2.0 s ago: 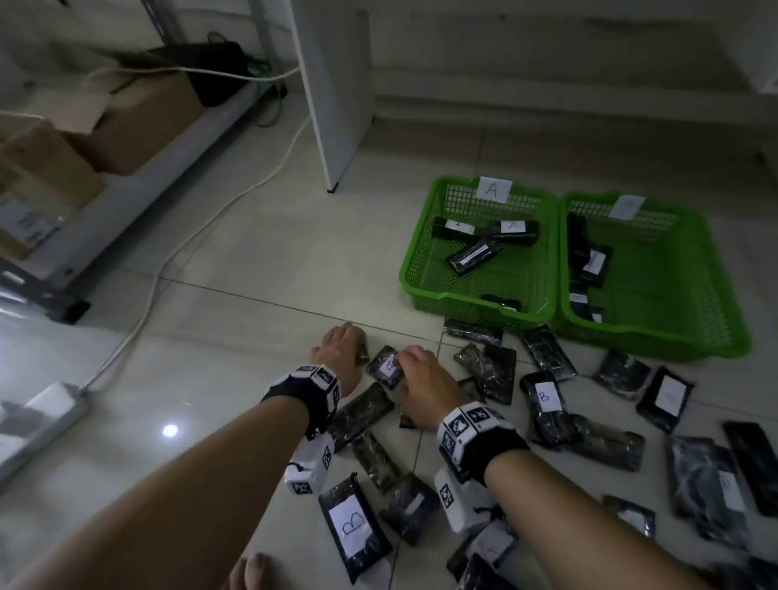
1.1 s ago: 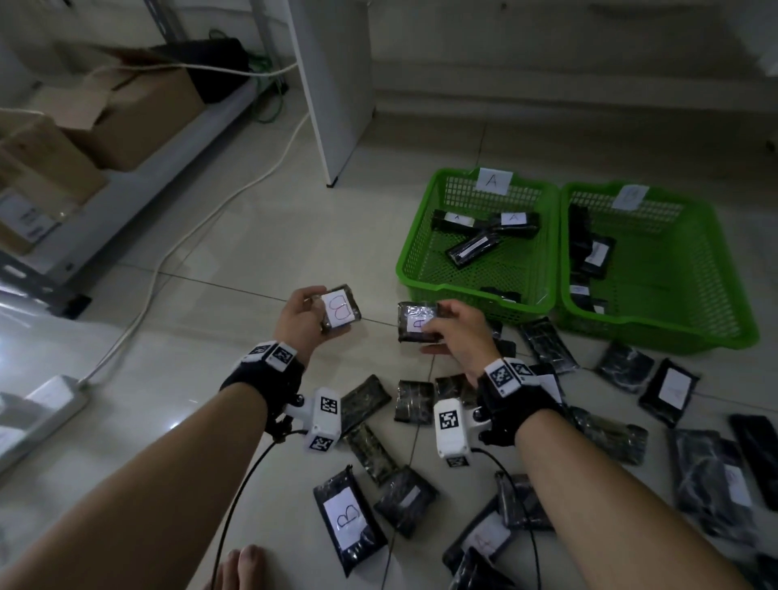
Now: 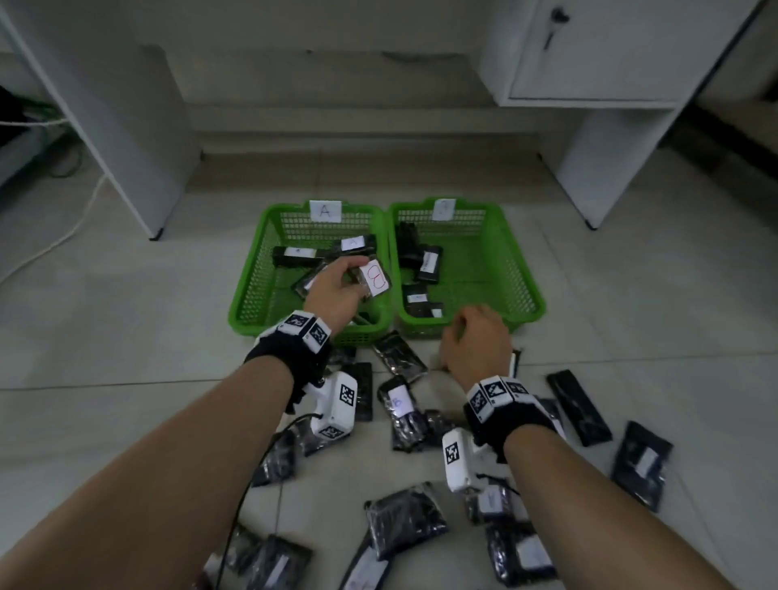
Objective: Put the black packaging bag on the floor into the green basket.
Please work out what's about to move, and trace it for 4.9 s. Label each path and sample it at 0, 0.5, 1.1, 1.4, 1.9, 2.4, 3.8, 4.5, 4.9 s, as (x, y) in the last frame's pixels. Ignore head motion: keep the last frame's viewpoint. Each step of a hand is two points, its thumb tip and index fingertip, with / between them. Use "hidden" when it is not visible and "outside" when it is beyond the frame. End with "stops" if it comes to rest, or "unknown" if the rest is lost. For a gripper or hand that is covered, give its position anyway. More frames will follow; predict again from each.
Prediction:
small black bag labelled B: (373, 277) (421, 301) (433, 306) (433, 306) (433, 306) hidden hidden hidden hidden
shiny black bag labelled B: (461, 356) (461, 356) (475, 347) (482, 344) (462, 286) (429, 306) stops
glossy black bag labelled A: (399, 355) (399, 355) (408, 369) (414, 373) (380, 317) (323, 285) (312, 314) stops
small crinkled black bag with white label: (331, 387) (331, 387) (331, 387) (331, 387) (331, 387) (331, 387) (357, 352) (352, 294) (347, 303)
small black bag with white label: (318, 429) (318, 429) (318, 429) (318, 429) (318, 429) (318, 429) (328, 409) (288, 274) (282, 293)
left hand: (364, 291)/(369, 264) (430, 319)/(426, 299) (397, 371)/(427, 361) (398, 376)/(424, 351) (364, 310)/(377, 311) (316, 292)/(309, 266) (315, 417)/(314, 404) (283, 294)/(290, 282) (294, 306)/(287, 315)
right hand: (454, 329)/(455, 332) (467, 387)/(470, 351) (494, 358)/(489, 361) (513, 341)/(500, 349) (484, 288)/(472, 294) (445, 304)/(449, 314) (373, 352)/(357, 344) (357, 301)/(354, 294) (343, 312)/(362, 332)

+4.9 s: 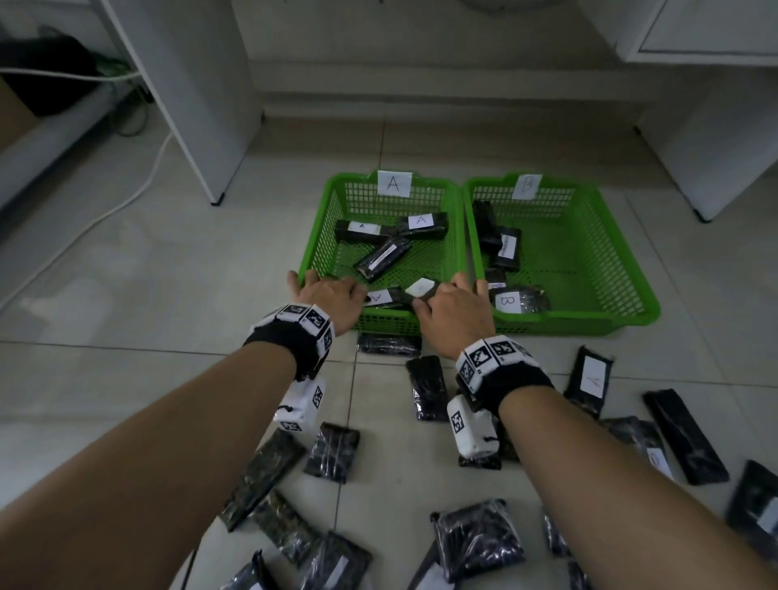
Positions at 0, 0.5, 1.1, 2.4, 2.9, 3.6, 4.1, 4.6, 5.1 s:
small black bag with white label: (350, 273) (339, 294) (339, 294) (339, 294) (339, 294) (339, 294) hidden hidden hidden
black bag with small A label: (427, 387) (418, 377) (443, 349) (410, 291) stops
slim black bag: (389, 344) (405, 351) (392, 360) (355, 283) (350, 297) (350, 297) hidden hidden hidden
long dark bag labelled A: (261, 477) hidden hidden hidden (272, 456) (284, 369) (344, 253) (344, 259) (351, 267)
small square black bag labelled A: (332, 451) (332, 451) (332, 451) (332, 451) (322, 456) (356, 387) (420, 319) (414, 255) hidden
left hand: (363, 288)/(353, 296) (396, 358)/(395, 358) (373, 366)/(379, 348) (369, 291)/(362, 301) (281, 475)/(263, 447) (267, 361)/(283, 356) (343, 262)/(344, 235) (356, 280)/(357, 264) (352, 281)/(354, 276)
right hand: (417, 299)/(434, 322) (410, 392)/(427, 375) (460, 352)/(437, 339) (418, 315)/(417, 319) (324, 500)/(325, 443) (377, 376)/(362, 368) (434, 324)/(415, 302) (412, 270)/(417, 254) (393, 269)/(408, 264)

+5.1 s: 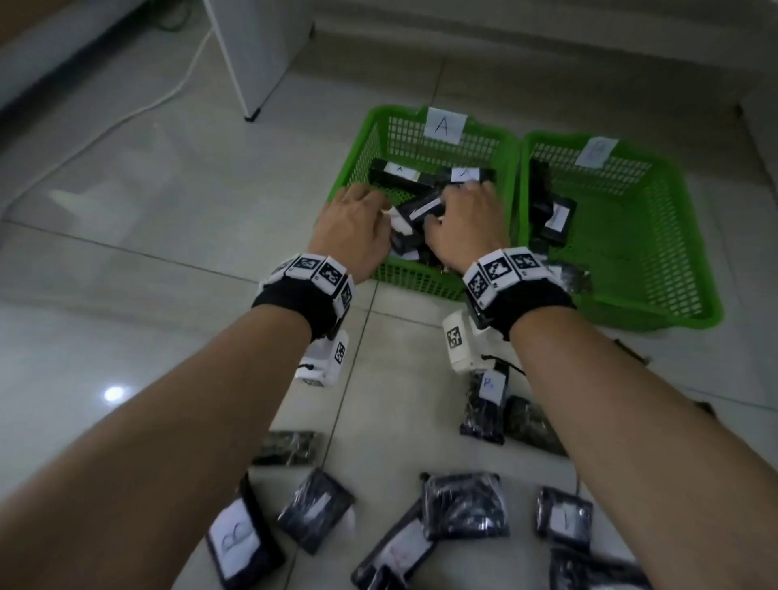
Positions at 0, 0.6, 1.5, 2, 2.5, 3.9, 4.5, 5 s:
large black bag with big B label: (241, 535) (236, 537) (289, 350) (354, 170) (446, 164) (570, 255) stops
narrow olive-black bag: (286, 448) (277, 445) (371, 320) (458, 210) (466, 230) stops
oblong black bag labelled B: (486, 400) (486, 400) (486, 400) (486, 400) (486, 400) (493, 409) (530, 273) (684, 265)
flat black bag with red A label: (619, 370) (619, 370) (619, 370) hidden hidden (587, 357) (639, 307) (744, 310)
left hand: (383, 220)/(386, 216) (228, 518)/(228, 467) (273, 354)/(260, 327) (345, 190)/(333, 174) (440, 183)/(429, 158) (521, 410)/(478, 371) (547, 278)/(532, 253) (686, 278)/(682, 258)
right hand: (430, 215)/(447, 213) (287, 465)/(285, 428) (397, 314)/(377, 320) (460, 224)/(476, 211) (509, 209)/(508, 217) (595, 384)/(591, 364) (622, 330)/(657, 315) (730, 322)/(742, 324)

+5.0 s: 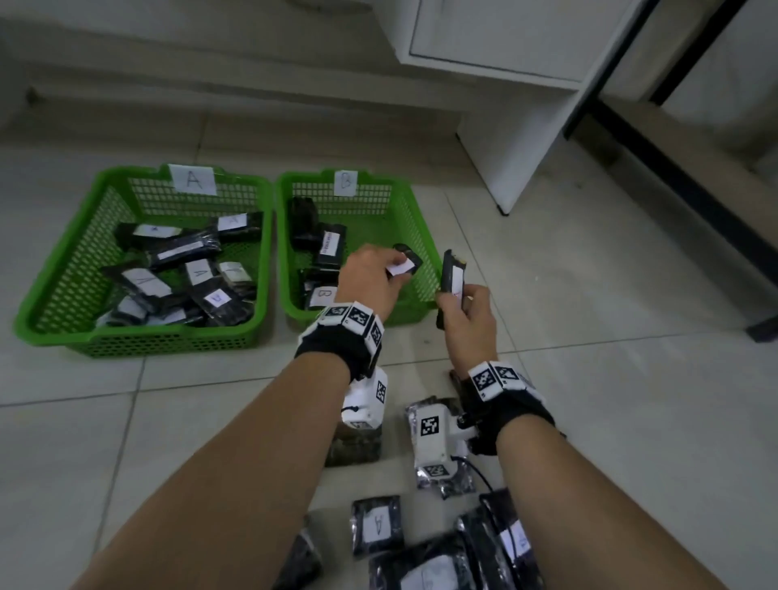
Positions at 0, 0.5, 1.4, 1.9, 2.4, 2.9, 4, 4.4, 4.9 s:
oblong black bag labelled B: (402, 263) (397, 274) (389, 292) stops
flat black bag with red A label: (451, 286) (450, 283) (161, 284) (188, 278) (188, 278) (188, 278) hidden hidden hidden
small glossy black bag labelled A: (282, 469) (282, 469) (282, 469) (282, 469) (294, 467) (211, 355) (139, 226) (179, 260) hidden
olive-black bag labelled A: (354, 446) (354, 446) hidden hidden (344, 431) (313, 390) (223, 250) (214, 262) (215, 267)
left hand: (407, 273)/(403, 258) (397, 276)/(400, 286) (74, 326)/(64, 327) (197, 389)/(210, 372) (295, 490)/(301, 442) (211, 365)/(212, 332) (114, 222)/(135, 212) (165, 265)/(170, 246) (133, 450)/(150, 431)
right hand: (441, 298)/(453, 297) (439, 292)/(452, 295) (160, 300)/(188, 297) (291, 329)/(289, 328) (355, 476)/(345, 430) (324, 369)/(309, 386) (219, 255)/(219, 240) (207, 260)/(219, 260) (228, 468)/(219, 446)

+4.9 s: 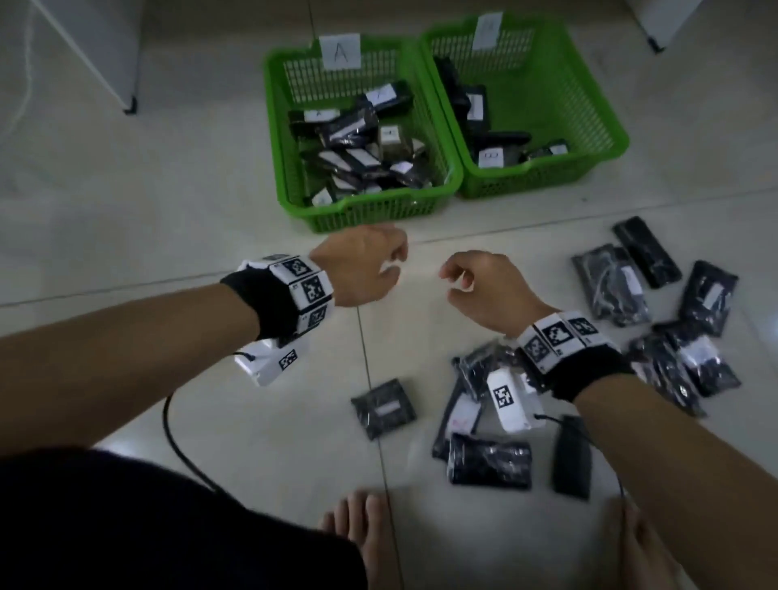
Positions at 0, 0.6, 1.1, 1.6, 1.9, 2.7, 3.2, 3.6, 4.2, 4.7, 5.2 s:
square black bag labelled A: (384, 409) (387, 402) (415, 237) (384, 169) (374, 116) (413, 157) hidden hidden hidden hidden hidden
wide glossy black bag labelled B: (484, 365) (479, 361) (514, 245) (457, 180) (439, 155) (507, 134) stops
flat black bag with small A label: (708, 297) (708, 297) (708, 297) (708, 297) (708, 297) (708, 297) (721, 273) (698, 298) (721, 281) (744, 277) (740, 243)
long flat black bag: (647, 251) (647, 251) (647, 251) (647, 251) (647, 251) (647, 251) (647, 251) (652, 258) (626, 260) (606, 228) (625, 208)
left hand: (399, 283)/(401, 271) (393, 422)/(405, 378) (422, 262)/(406, 240) (395, 204)/(381, 135) (387, 144)/(370, 86) (432, 166)/(422, 142) (574, 137)/(567, 130) (647, 254)/(661, 251) (630, 255)/(649, 244) (609, 251)/(605, 220) (628, 191)/(653, 171)
right hand: (456, 300)/(444, 285) (488, 394)/(478, 345) (536, 242)/(500, 243) (464, 201)/(483, 168) (450, 162)/(461, 130) (521, 127)/(534, 134) (694, 286)/(708, 279) (720, 324)/(734, 322) (728, 301)/(721, 310) (764, 306)/(759, 292) (753, 276)/(751, 257)

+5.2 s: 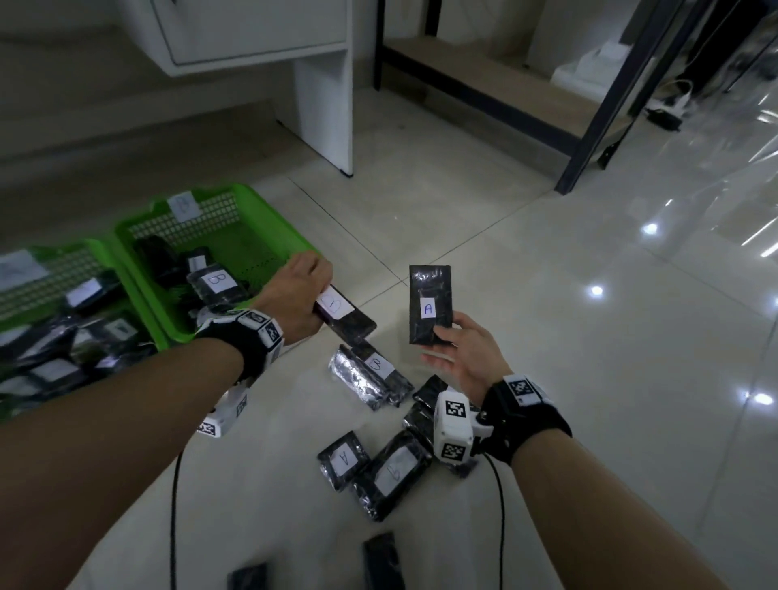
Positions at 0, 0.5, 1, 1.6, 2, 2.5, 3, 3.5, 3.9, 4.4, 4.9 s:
flat black bag with small A label: (430, 304) (294, 304) (134, 334) (134, 333) (134, 333) (134, 333) (134, 333) (134, 333) (134, 333) (134, 333) hidden
long flat black bag: (340, 311) (148, 262) (36, 253) (142, 265) (238, 259) hidden hidden hidden hidden hidden hidden
thick black bag with white label: (430, 393) (430, 393) (430, 393) hidden hidden hidden (426, 401) (445, 399) (426, 357) (341, 325) (232, 297)
silvery black bag labelled B: (357, 377) (357, 377) (357, 377) hidden hidden hidden (360, 381) (352, 402) (336, 417) (261, 302) (121, 295)
left hand: (315, 308)/(316, 290) (127, 293)/(100, 276) (36, 280)/outside (127, 282)/(104, 260) (234, 273)/(202, 262) (271, 282)/(268, 292) (332, 381)/(338, 370) (334, 401)/(339, 389) (313, 409)/(334, 377) (240, 328)/(216, 315) (65, 301)/(108, 318)
right hand: (434, 334)/(429, 319) (301, 329)/(297, 309) (129, 354)/(139, 325) (235, 295)/(247, 282) (282, 311)/(289, 268) (306, 316)/(301, 261) (424, 390)/(424, 367) (439, 415)/(454, 399) (429, 347)/(418, 352) (330, 353)/(346, 302) (242, 293)/(261, 297)

